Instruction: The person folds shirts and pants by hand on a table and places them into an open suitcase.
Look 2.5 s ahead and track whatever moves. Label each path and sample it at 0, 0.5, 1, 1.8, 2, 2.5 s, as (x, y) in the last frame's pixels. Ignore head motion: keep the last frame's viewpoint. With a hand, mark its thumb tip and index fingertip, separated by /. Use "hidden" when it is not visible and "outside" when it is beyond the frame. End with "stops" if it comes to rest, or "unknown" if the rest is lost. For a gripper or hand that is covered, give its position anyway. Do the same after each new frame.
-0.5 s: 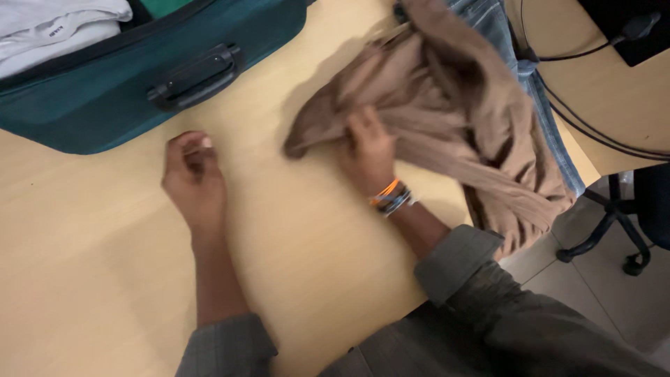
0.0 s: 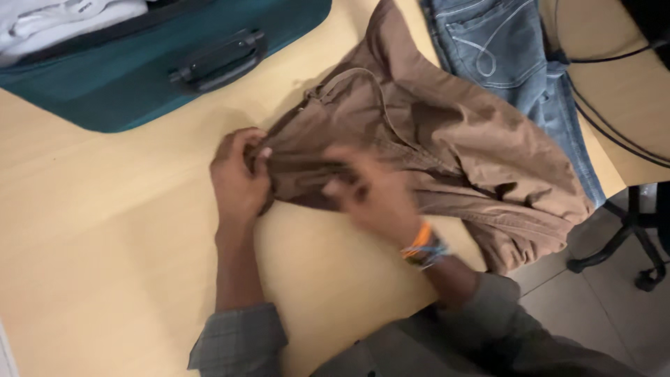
brown drawstring pants: (429, 152) (316, 206) (296, 214) (251, 251) (245, 253) (179, 253)
left hand: (264, 150)/(260, 134) (99, 221)/(77, 207) (283, 194)/(248, 162) (269, 233)/(245, 193) (255, 232)/(216, 189) (189, 256)/(112, 221)
right hand: (331, 193)/(334, 159) (388, 190)/(397, 145) (408, 183)/(415, 139) (384, 252)/(397, 230) (371, 198)/(379, 188) (276, 150)/(281, 103)

